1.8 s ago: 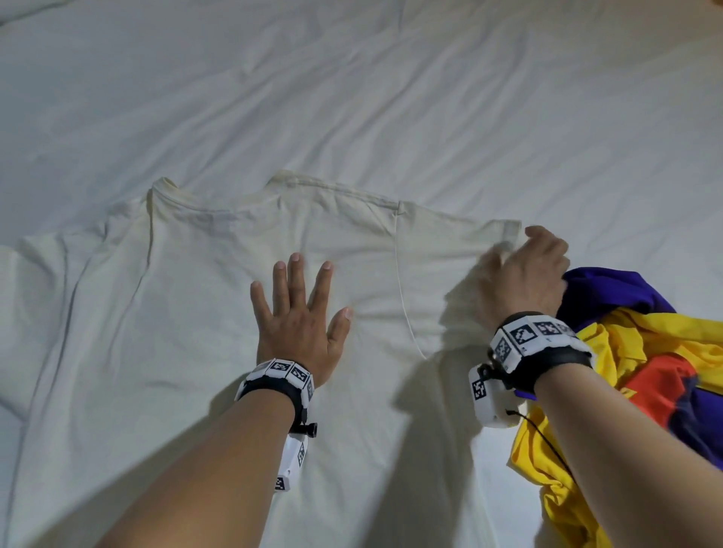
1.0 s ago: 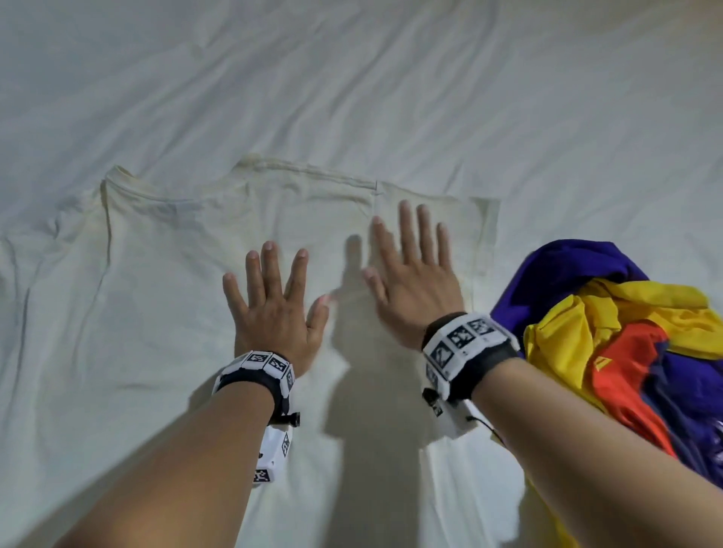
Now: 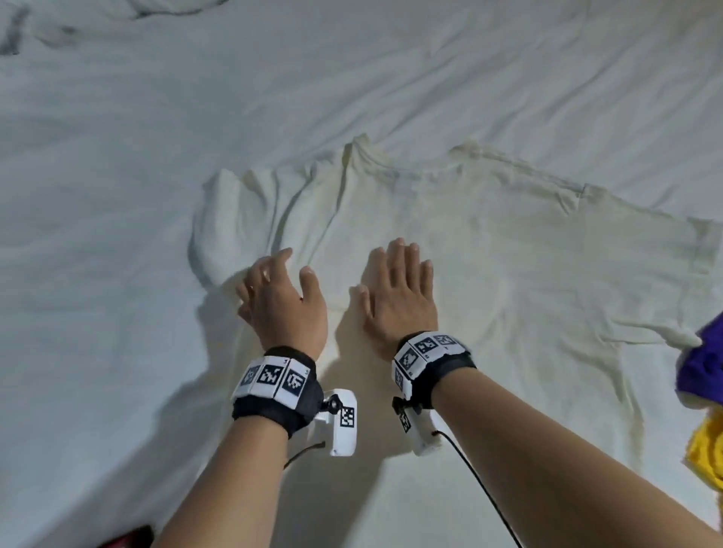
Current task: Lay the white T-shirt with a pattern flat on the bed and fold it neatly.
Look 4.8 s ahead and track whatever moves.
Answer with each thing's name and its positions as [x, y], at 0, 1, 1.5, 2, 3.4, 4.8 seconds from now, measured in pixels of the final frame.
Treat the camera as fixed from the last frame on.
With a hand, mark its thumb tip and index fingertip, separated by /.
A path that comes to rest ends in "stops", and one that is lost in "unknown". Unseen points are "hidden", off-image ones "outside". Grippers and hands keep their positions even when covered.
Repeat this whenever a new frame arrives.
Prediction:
white T-shirt: [418, 379] [410, 349] [404, 340] [410, 336] [415, 331] [415, 331]
left hand: [302, 269]/[291, 252] [191, 267]/[184, 288] [189, 203]/[188, 230] [176, 248]/[173, 271] [312, 182]/[303, 145] [400, 425]/[374, 383]
right hand: [362, 284]/[383, 246] [321, 283]/[346, 248] [322, 283]/[346, 248] [322, 284]/[346, 248] [325, 284]/[350, 248] [544, 430]/[558, 384]

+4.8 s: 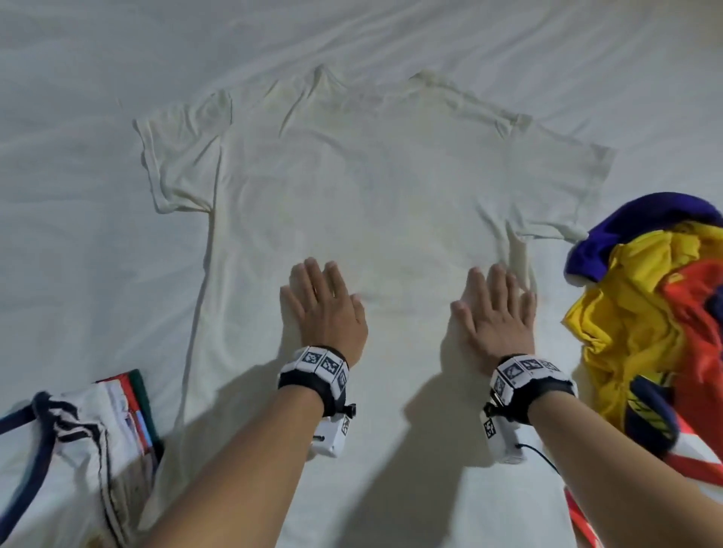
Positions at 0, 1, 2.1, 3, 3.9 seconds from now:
white T-shirt: [367, 311] [351, 276] [325, 280] [322, 297] [319, 301]
left hand: [353, 299]/[333, 269] [510, 284]/[484, 269] [406, 250]/[400, 270] [366, 488]/[367, 464] [361, 466]/[356, 479]
right hand: [464, 301]/[479, 270] [529, 149]/[542, 145] [413, 138]/[424, 120] [457, 477]/[472, 471] [433, 470]/[453, 452]

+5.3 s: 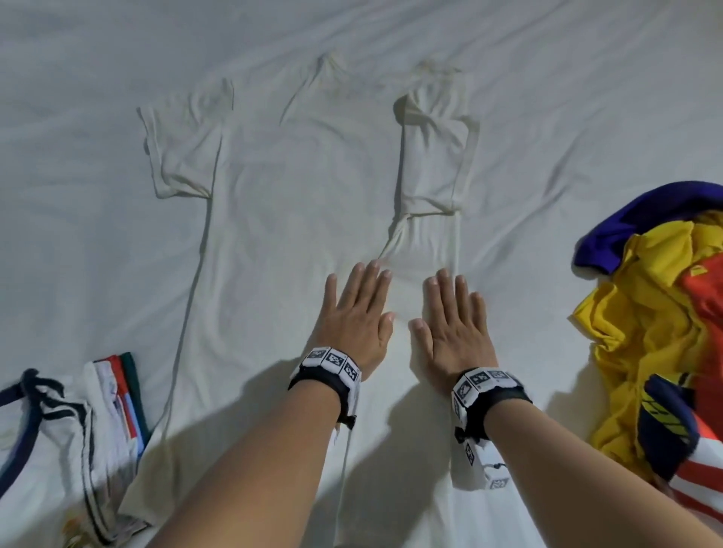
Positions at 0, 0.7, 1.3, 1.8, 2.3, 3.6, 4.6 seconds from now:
white T-shirt: [328, 294] [328, 294] [355, 243] [353, 271] [378, 295] [365, 319] [353, 319]
left hand: [389, 314]/[381, 271] [222, 215]/[205, 223] [236, 216]/[232, 234] [252, 188]/[253, 202] [336, 266]/[323, 253] [305, 423]/[293, 369] [279, 328]/[284, 326]
right hand: [421, 318]/[435, 279] [293, 197]/[307, 169] [227, 108]/[237, 67] [278, 90]/[288, 88] [313, 184]/[328, 150] [345, 304]/[353, 278] [311, 266]/[317, 243]

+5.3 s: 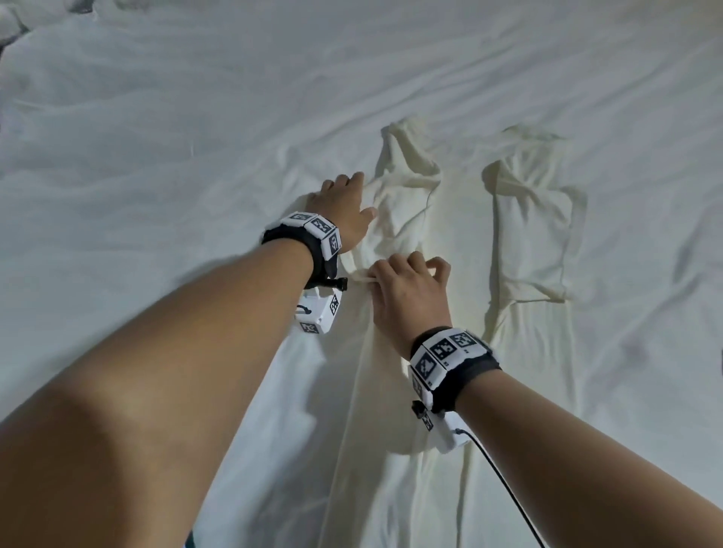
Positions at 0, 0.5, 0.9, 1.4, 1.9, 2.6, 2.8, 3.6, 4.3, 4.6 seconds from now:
white T-shirt: [452, 362] [461, 372] [458, 380] [460, 366] [454, 355] [454, 355] [454, 355] [465, 356] [453, 359] [456, 361]
left hand: [373, 206]/[359, 179] [454, 166]/[439, 171] [410, 265]/[403, 273] [393, 265]/[375, 265] [432, 213]/[431, 177] [412, 247]/[403, 204] [451, 255]/[445, 224] [526, 263]/[534, 259] [431, 316]/[440, 313] [484, 276]/[459, 261]
right hand: [381, 283]/[380, 283] [517, 273]/[513, 261] [458, 332]/[474, 289] [428, 331]/[458, 288] [429, 331]/[456, 291] [425, 329]/[454, 288] [465, 316]/[451, 296] [592, 189]/[583, 184] [569, 301]/[580, 286] [561, 306]/[559, 295]

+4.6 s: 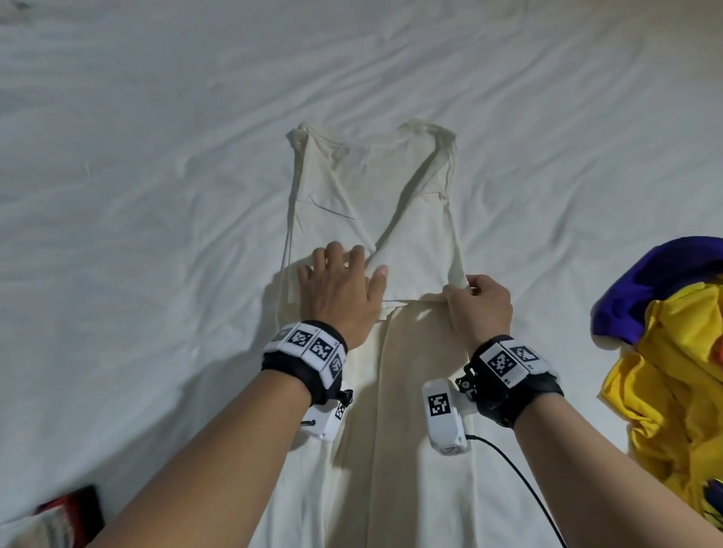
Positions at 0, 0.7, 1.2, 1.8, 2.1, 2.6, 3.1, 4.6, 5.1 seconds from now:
white T-shirt: [378, 350] [378, 342] [378, 338] [375, 345] [375, 345] [375, 345] [372, 354] [374, 302] [377, 288]
left hand: [377, 269]/[361, 256] [376, 279]/[356, 236] [373, 284]/[354, 238] [369, 288]/[354, 241] [373, 281]/[355, 236] outside/[312, 541] outside [301, 295]/[292, 291] [286, 251]/[282, 248]
right hand: [453, 289]/[453, 279] [439, 149]/[445, 168] [442, 133]/[467, 137] [413, 269]/[430, 227] [422, 307]/[447, 274] outside outside [430, 301]/[460, 277] [462, 267]/[479, 243]

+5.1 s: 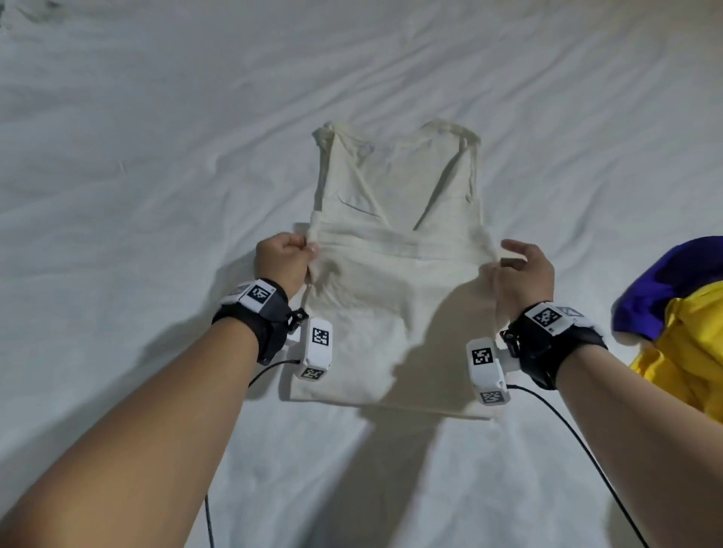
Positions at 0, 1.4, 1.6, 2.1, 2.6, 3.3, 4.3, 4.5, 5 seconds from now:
white T-shirt: [399, 282] [397, 426] [398, 423] [402, 415] [401, 403] [401, 403] [401, 403] [400, 402] [400, 530]
left hand: [315, 246]/[310, 243] [292, 441]/[293, 444] [309, 394]/[298, 395] [299, 364]/[295, 363] [376, 430]/[372, 380] [325, 449]/[295, 410] outside/[303, 523] outside/[302, 516] outside
right hand: [485, 263]/[502, 240] [494, 428]/[515, 420] [487, 398]/[503, 389] [511, 370]/[514, 373] [414, 444]/[422, 392] [429, 494]/[435, 438] outside/[487, 536] outside/[488, 525] outside

